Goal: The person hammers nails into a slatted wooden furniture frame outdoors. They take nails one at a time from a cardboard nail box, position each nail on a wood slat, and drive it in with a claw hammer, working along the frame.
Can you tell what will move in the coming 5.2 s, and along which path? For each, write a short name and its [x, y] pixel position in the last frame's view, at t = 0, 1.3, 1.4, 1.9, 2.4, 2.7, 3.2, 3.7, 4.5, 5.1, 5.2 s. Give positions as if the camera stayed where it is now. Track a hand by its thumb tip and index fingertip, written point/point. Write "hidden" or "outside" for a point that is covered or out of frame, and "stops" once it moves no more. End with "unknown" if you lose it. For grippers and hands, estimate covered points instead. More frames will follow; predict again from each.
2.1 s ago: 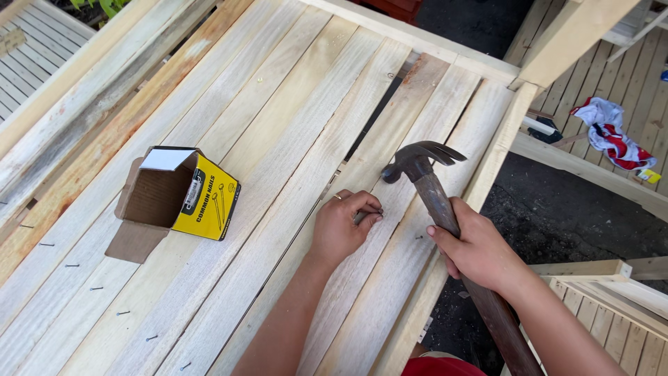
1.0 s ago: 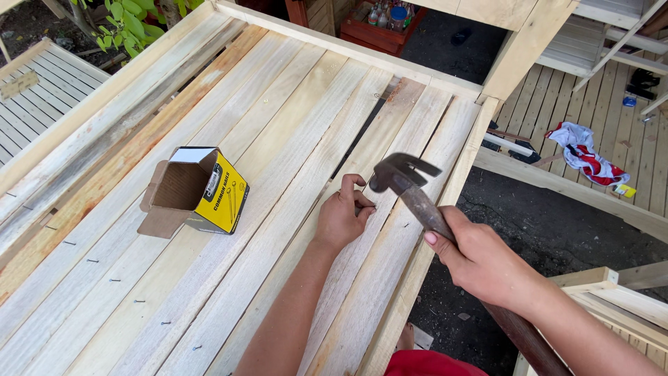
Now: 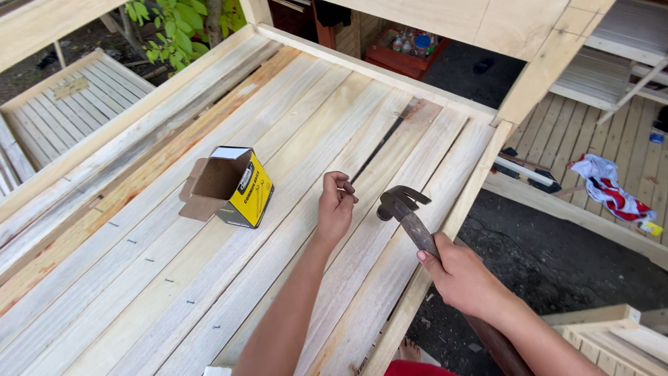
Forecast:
claw hammer with dark wooden handle: [444, 266] [377, 221] [390, 214] [408, 218] [417, 220] [419, 224] [416, 222] [427, 244] [419, 265] [423, 252] [423, 261]
steel nail: hidden hidden hidden [255, 161] [330, 187] [352, 200] [357, 204] [359, 207] hidden hidden hidden
left hand: [349, 196]/[348, 178] [246, 157]/[242, 156] [242, 166]/[238, 164] [263, 181]/[256, 168] [336, 190]/[336, 181] [358, 205]/[358, 199] [360, 209]/[361, 204] [361, 210]/[352, 195] [326, 197]/[323, 176] stops
right hand: [413, 247]/[428, 257] [346, 190]/[354, 195] [359, 183]/[366, 190] [378, 189]/[393, 192] [386, 190]/[397, 197] [386, 191]/[396, 197] [386, 193]/[396, 199] [397, 218]/[397, 212] [397, 243]/[395, 231] [398, 236]/[404, 235] [395, 235]/[401, 241]

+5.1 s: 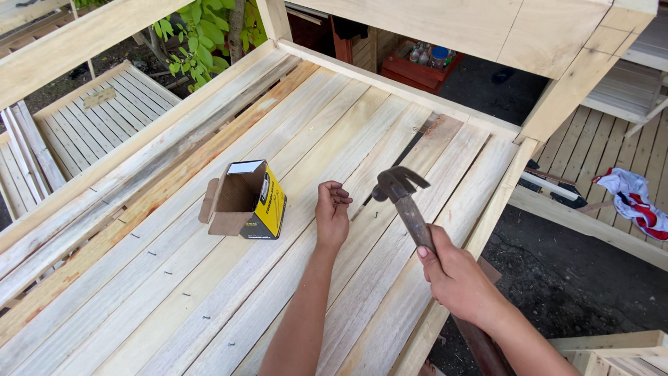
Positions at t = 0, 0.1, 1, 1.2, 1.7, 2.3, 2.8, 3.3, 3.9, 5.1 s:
claw hammer with dark wooden handle: [438, 263] [438, 272] [383, 249] [383, 247] [399, 244] [409, 238] [409, 243] [411, 247] [415, 246] [404, 247]
steel nail: hidden hidden hidden hidden hidden [332, 192] [338, 197] [339, 197] [343, 200] [345, 194]
left hand: [341, 203]/[340, 186] [341, 203]/[343, 186] [263, 181]/[263, 170] [262, 171]/[261, 166] [242, 184]/[240, 184] [336, 195]/[331, 197] [342, 202]/[338, 201] [344, 203]/[341, 201] [346, 204]/[342, 203] [316, 193]/[316, 184]
right hand: [414, 247]/[419, 245] [410, 246]/[416, 251] [366, 234]/[367, 234] [365, 232]/[367, 235] [375, 228]/[377, 223] [386, 215]/[393, 210] [385, 217]/[394, 210] [385, 218]/[394, 212] [385, 216]/[391, 211] [373, 219]/[379, 221]

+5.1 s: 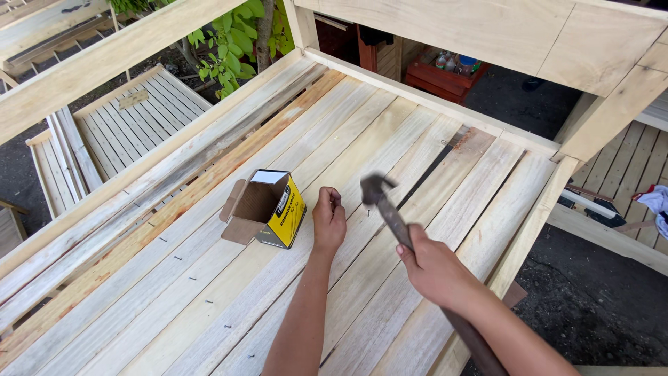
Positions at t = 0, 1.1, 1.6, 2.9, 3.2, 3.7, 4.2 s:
claw hammer with dark wooden handle: [428, 269] [409, 248] [414, 252] [420, 248] [420, 246] [417, 237] [407, 209]
left hand: [337, 206]/[337, 197] [284, 177]/[284, 177] [276, 182]/[273, 187] [339, 209]/[346, 203] [338, 218]/[334, 207] [353, 207]/[347, 205] [353, 203]/[347, 195]
right hand: [396, 239]/[402, 241] [385, 222]/[390, 227] [387, 220]/[395, 225] [387, 217]/[399, 222] [389, 218]/[399, 223] [394, 223]/[402, 229] [388, 209]/[395, 210]

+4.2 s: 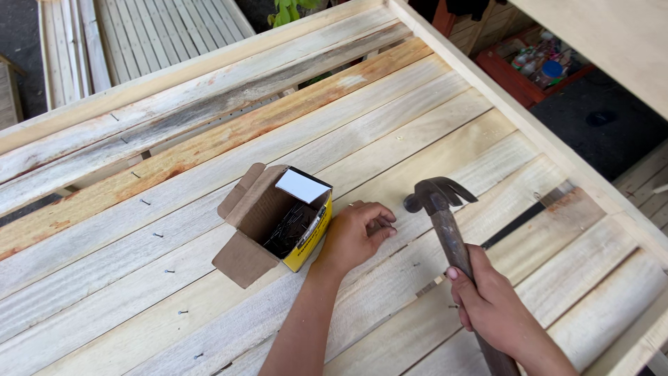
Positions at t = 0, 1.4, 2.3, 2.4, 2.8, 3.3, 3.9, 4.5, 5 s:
claw hammer with dark wooden handle: [466, 274] [451, 258] [457, 259] [457, 258] [450, 277] [450, 268] [466, 262] [436, 257] [426, 242]
steel nail: [391, 228] [390, 223] [389, 219] [389, 220] [388, 220] [383, 217] stops
left hand: [395, 234]/[391, 222] [387, 229]/[385, 223] [384, 221]/[379, 201] [385, 221]/[380, 201] [386, 219]/[378, 196] [355, 196]/[356, 181] [362, 202]/[367, 191] [367, 214]/[369, 184] [254, 195]/[259, 195]
right hand: [442, 265]/[447, 264] [437, 260]/[439, 256] [435, 241]/[436, 243] [433, 241]/[435, 244] [437, 285]/[437, 275] [441, 274]/[436, 270] [451, 256]/[452, 266] [418, 232]/[428, 238] [411, 225]/[417, 230]

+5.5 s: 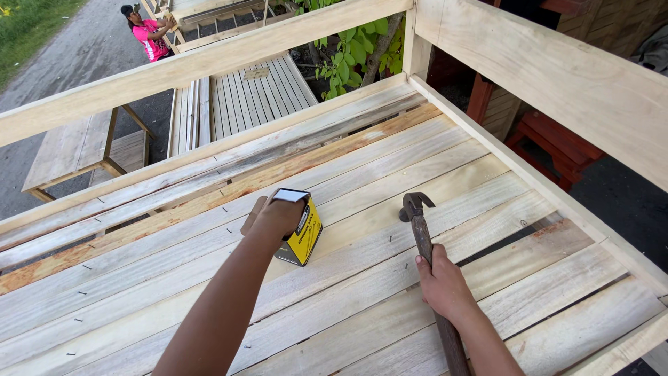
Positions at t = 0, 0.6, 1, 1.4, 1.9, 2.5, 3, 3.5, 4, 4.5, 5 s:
claw hammer with dark wooden handle: [433, 278] [438, 281] [441, 281] [448, 261] [446, 247] [444, 234] [444, 236] [444, 235] [443, 233] [440, 237] [426, 246]
steel nail: hidden [358, 218] [368, 209] [373, 215] [373, 220] [376, 227] [379, 229] [376, 226] [377, 224] [377, 220] [375, 216]
left hand: [300, 212]/[302, 208] [357, 217]/[370, 218] [369, 210]/[371, 204] [374, 216]/[374, 210] [374, 223]/[374, 215] [377, 225]/[376, 220] [376, 227]/[377, 224] [375, 226]/[376, 222] [376, 225]/[377, 217] [374, 221]/[364, 200] [366, 214]/[355, 188]
right hand: [418, 257]/[428, 262] [420, 256]/[428, 263] [423, 257]/[433, 263] [422, 239]/[432, 248] [420, 235]/[430, 237] [440, 244]/[442, 241] [436, 244]/[438, 239] [435, 243]/[437, 237] [433, 240]/[435, 236] [430, 245]/[432, 247] [413, 239]/[423, 248]

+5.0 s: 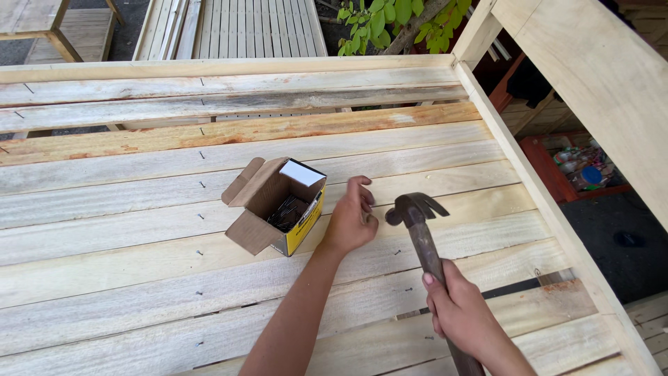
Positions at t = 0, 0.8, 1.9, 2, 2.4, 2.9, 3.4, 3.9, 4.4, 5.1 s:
claw hammer with dark wooden handle: [435, 280] [424, 266] [412, 282] [414, 280] [419, 280] [418, 281] [443, 263] [439, 243] stops
steel nail: hidden hidden hidden [373, 187] [367, 184] [370, 189] [369, 196] [372, 204] stops
left hand: [371, 216]/[370, 184] [286, 198]/[301, 190] [352, 188]/[354, 189] [378, 189]/[379, 188] [368, 185]/[368, 181] [370, 193]/[372, 187] [369, 196]/[368, 183] [369, 205]/[368, 191] [373, 207]/[371, 203] [366, 205]/[369, 202]
right hand: [424, 268]/[429, 279] [422, 245]/[410, 242] [407, 253]/[399, 250] [409, 254]/[400, 251] [414, 259]/[404, 259] [410, 257]/[401, 257] [436, 247]/[426, 246] [440, 249]/[426, 246] [457, 257]/[436, 258] [452, 254]/[431, 255]

